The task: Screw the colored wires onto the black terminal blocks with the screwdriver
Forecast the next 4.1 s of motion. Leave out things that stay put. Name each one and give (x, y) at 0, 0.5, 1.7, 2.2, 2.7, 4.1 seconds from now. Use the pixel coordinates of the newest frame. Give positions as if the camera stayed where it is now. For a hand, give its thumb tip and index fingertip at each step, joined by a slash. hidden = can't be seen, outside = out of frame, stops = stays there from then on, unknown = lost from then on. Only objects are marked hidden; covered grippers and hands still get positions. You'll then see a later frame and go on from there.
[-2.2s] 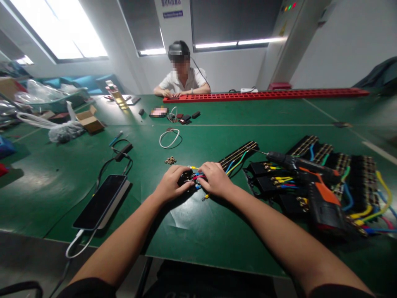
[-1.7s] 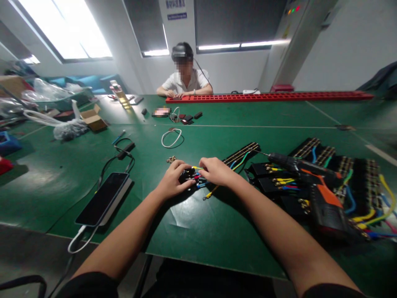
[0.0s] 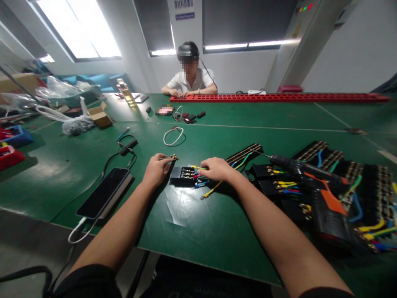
left hand: (170, 164)/(173, 160) (171, 165)/(174, 160) (172, 163)/(171, 163) (171, 163)/(173, 162) (172, 163)/(173, 163) (182, 166)/(183, 162)

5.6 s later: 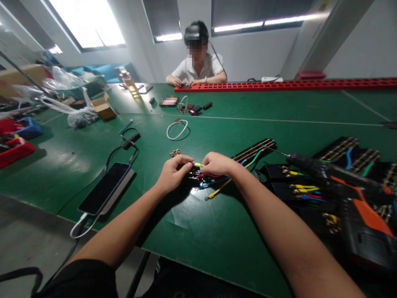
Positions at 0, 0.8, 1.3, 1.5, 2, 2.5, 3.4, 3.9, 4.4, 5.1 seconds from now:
left hand: (192, 164)/(193, 162) (193, 166)/(195, 163) (193, 168)/(195, 166) (194, 168)/(196, 166) (194, 169)/(196, 165) (193, 168)/(196, 166) (193, 169)/(194, 168) (195, 169)/(196, 168) stops

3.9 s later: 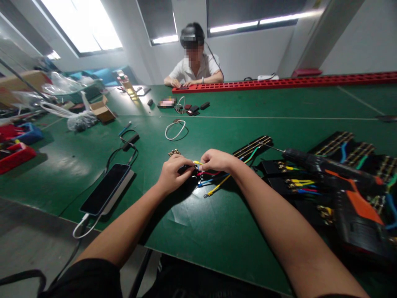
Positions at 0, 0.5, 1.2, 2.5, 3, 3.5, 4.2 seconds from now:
left hand: (193, 168)/(194, 166) (194, 168)/(196, 167) (194, 168)/(197, 166) (187, 180)/(194, 169) stops

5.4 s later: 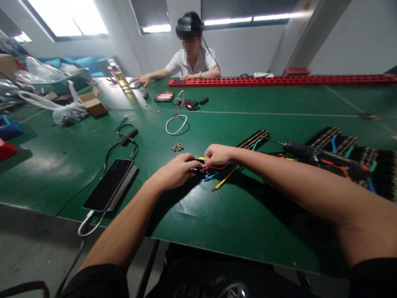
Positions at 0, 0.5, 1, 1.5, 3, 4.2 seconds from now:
right hand: (208, 166)/(211, 165) (208, 165)/(209, 166) (208, 165)/(209, 167) (208, 166)/(210, 167) (209, 166)/(209, 167) (217, 155)/(216, 154)

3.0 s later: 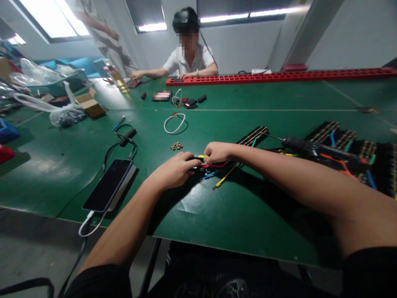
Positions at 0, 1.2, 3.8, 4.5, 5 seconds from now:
black and orange cordless screwdriver: (328, 159) (328, 159) (359, 158) (372, 146) (367, 145)
right hand: (208, 164)/(209, 165) (216, 152)/(215, 151) (350, 160)/(345, 159) (362, 164)/(336, 135) (360, 139)/(315, 141)

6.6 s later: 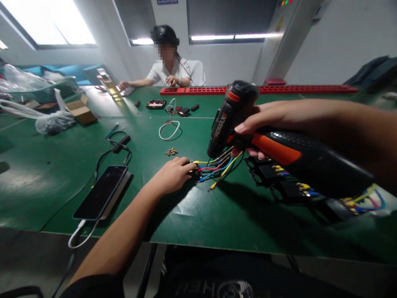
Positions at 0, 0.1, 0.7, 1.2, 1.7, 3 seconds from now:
black and orange cordless screwdriver: (254, 135) (248, 138) (233, 141) (233, 138) (230, 135) (214, 134)
right hand: (234, 133)/(234, 139) (231, 137)/(234, 145) (215, 138)/(213, 144) (214, 137)/(212, 146) (211, 131)/(209, 144) (191, 124)/(193, 138)

